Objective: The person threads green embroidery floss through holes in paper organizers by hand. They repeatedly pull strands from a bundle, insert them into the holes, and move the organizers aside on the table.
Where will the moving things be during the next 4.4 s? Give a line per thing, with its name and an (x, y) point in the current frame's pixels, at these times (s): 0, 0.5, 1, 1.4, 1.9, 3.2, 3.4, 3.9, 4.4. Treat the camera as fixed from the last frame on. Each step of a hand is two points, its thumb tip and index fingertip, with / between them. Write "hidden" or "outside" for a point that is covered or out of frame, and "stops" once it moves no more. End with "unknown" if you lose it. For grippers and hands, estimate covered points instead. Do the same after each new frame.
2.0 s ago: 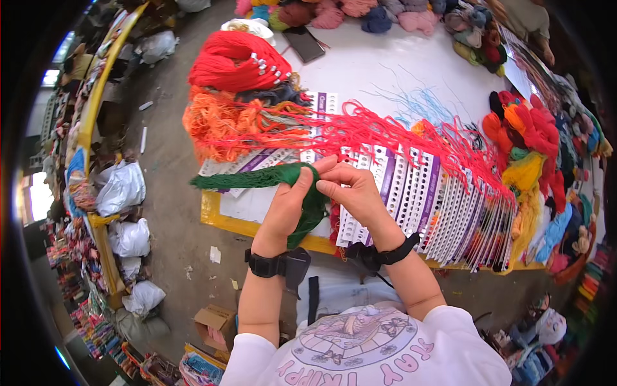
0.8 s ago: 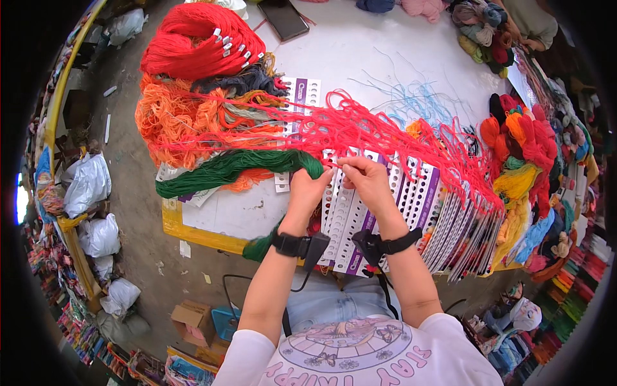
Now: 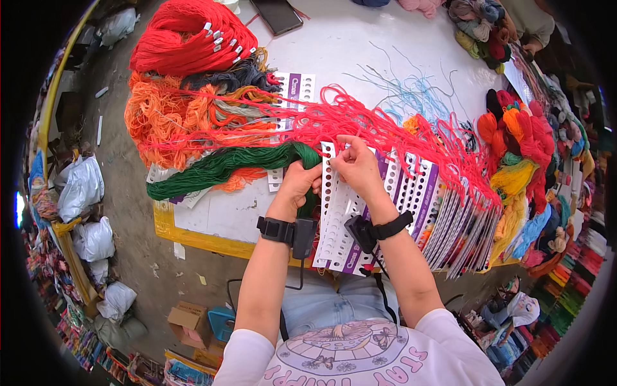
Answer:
green embroidery floss bundle: (260, 157) (258, 158) (239, 169) (157, 198) (226, 164) (231, 156) (239, 156) (239, 155) (237, 164)
left hand: (326, 163)/(324, 168) (322, 164)/(324, 162) (265, 156)/(267, 165) (106, 190)/(114, 185) (291, 163)/(324, 158) (300, 166)/(302, 167) (334, 169)/(330, 171) (331, 171)/(328, 178) (331, 178)/(331, 173)
right hand: (334, 161)/(340, 142) (337, 160)/(338, 149) (339, 158)/(342, 150) (316, 174)/(333, 147) (323, 190)/(321, 182) (482, 168)/(483, 156) (349, 165)/(344, 159) (340, 172)/(342, 159) (337, 172)/(342, 160)

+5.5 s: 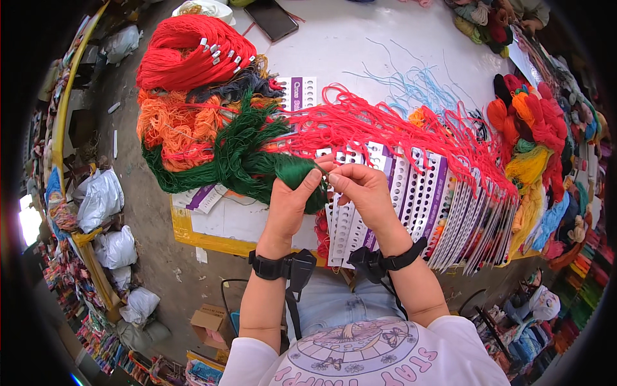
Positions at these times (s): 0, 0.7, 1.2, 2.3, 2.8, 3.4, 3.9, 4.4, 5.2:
green embroidery floss bundle: (246, 164) (242, 155) (254, 162) (221, 170) (220, 175) (199, 184) (256, 172) (265, 174) (261, 175)
white and purple paper organizer card: hidden (351, 208) (352, 207) (359, 212) (356, 216) (365, 207) hidden hidden hidden
left hand: (318, 169)/(329, 161) (235, 165)/(246, 164) (346, 162)/(348, 164) (176, 170)/(183, 173) (164, 183)/(181, 172) (138, 206)/(146, 197) (316, 163)/(339, 155) (336, 168)/(340, 158) (329, 163)/(340, 162)
right hand: (333, 178)/(329, 175) (444, 159)/(438, 144) (364, 161)/(361, 153) (368, 157)/(374, 148) (339, 184)/(349, 149) (371, 147)/(373, 146) (332, 183)/(331, 178) (355, 178)/(348, 176) (353, 179)/(350, 172)

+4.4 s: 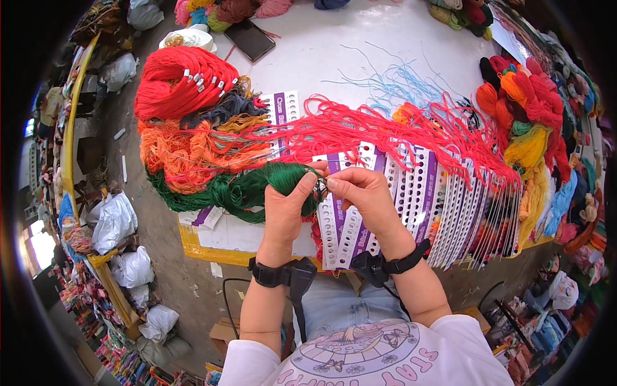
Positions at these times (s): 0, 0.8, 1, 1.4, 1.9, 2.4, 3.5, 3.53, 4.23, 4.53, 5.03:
green embroidery floss bundle: (249, 188) (246, 189) (250, 188) (256, 188) (256, 188) (256, 188) (216, 204) (215, 203) (250, 193) stops
white and purple paper organizer card: hidden hidden (361, 207) (361, 207) (356, 214) (352, 216) (352, 220) (353, 219) (349, 227) stops
left hand: (313, 176)/(318, 166) (307, 172)/(319, 169) (209, 182)/(219, 182) (348, 170)/(350, 171) (342, 180)/(338, 186) (339, 180)/(337, 184) (167, 205)/(172, 201) (176, 200)/(184, 195) (316, 177)/(323, 170) (319, 177)/(326, 176) (303, 172)/(312, 171)
right hand: (332, 183)/(328, 182) (334, 184)/(331, 178) (469, 160)/(463, 146) (376, 165)/(372, 163) (354, 171)/(354, 167) (351, 175)/(352, 160) (357, 171)/(360, 160) (354, 172)/(356, 162) (330, 188)/(329, 183) (332, 187)/(331, 180) (342, 183)/(342, 176)

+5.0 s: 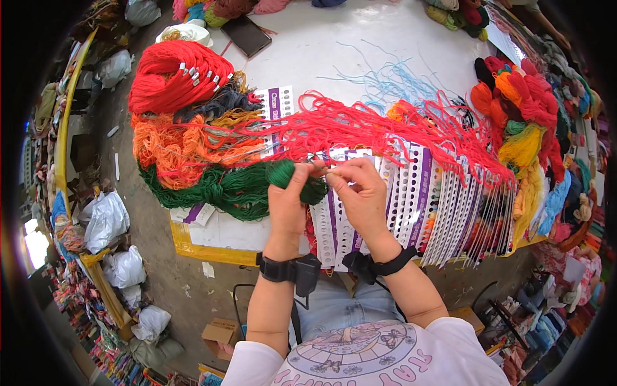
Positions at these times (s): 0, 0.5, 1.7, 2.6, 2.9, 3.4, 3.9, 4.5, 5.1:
green embroidery floss bundle: (246, 186) (241, 177) (214, 193) (244, 188) (239, 191) (238, 202) (295, 233) (259, 218) (283, 188)
left hand: (297, 166)/(305, 166) (312, 171)/(318, 170) (176, 181)/(183, 178) (311, 175)/(314, 169) (312, 180)/(314, 172) (321, 191)/(323, 181) (376, 213)/(377, 205) (199, 226)/(210, 209) (375, 180)/(370, 179)
right hand: (337, 178)/(336, 171) (423, 163)/(420, 158) (363, 170)/(367, 160) (330, 183)/(326, 182) (325, 187)/(322, 186) (337, 200)/(337, 199) (387, 209)/(385, 209) (537, 195)/(532, 183) (388, 166)/(386, 147)

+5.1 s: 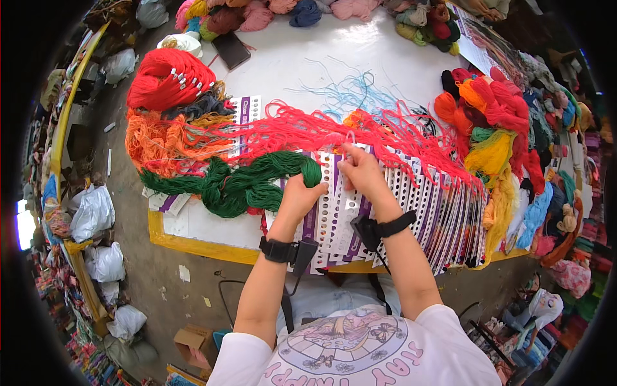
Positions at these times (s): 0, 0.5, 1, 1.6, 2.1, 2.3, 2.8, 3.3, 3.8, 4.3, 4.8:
green embroidery floss bundle: (241, 183) (240, 184) (238, 183) (223, 172) (209, 178) (212, 178) (180, 181) (239, 183) (228, 174) (247, 171) (242, 171)
white and purple paper organizer card: hidden hidden hidden hidden hidden hidden hidden hidden (351, 206) (346, 202) (332, 207)
left hand: (325, 181)/(321, 180) (323, 170)/(322, 173) (298, 165)/(301, 165) (215, 142)/(219, 148) (174, 147)/(183, 146) (206, 195)/(206, 196) (188, 168)/(198, 163) (302, 165)/(315, 159) (261, 150)/(272, 150) (328, 162)/(328, 166) (322, 168)/(321, 174)
right hand: (337, 167)/(338, 151) (328, 168)/(332, 160) (330, 168)/(334, 159) (326, 176)/(336, 158) (312, 190)/(327, 157) (313, 189)/(328, 157) (319, 176)/(326, 161) (317, 182)/(315, 176) (402, 161)/(397, 152) (359, 166)/(352, 158) (337, 165)/(339, 151)

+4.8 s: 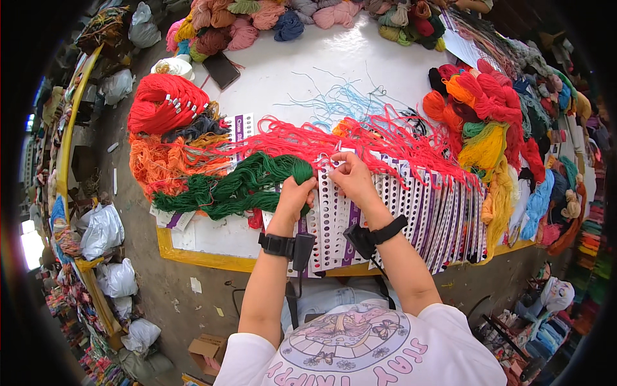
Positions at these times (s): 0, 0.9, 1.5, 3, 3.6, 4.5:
green embroidery floss bundle: (243, 185) (246, 183) (233, 180) (228, 192) (221, 184) (249, 180)
white and purple paper organizer card: (328, 214) (331, 215) (330, 215) (315, 224) hidden hidden
left hand: (318, 178)/(317, 183) (323, 173)/(321, 178) (223, 159)/(228, 163) (292, 170)/(297, 165) (276, 163)/(282, 164) (329, 174)/(330, 177)
right hand: (331, 174)/(333, 160) (333, 176)/(333, 162) (338, 172)/(341, 161) (308, 175)/(306, 175) (453, 163)/(447, 158) (347, 173)/(349, 166)

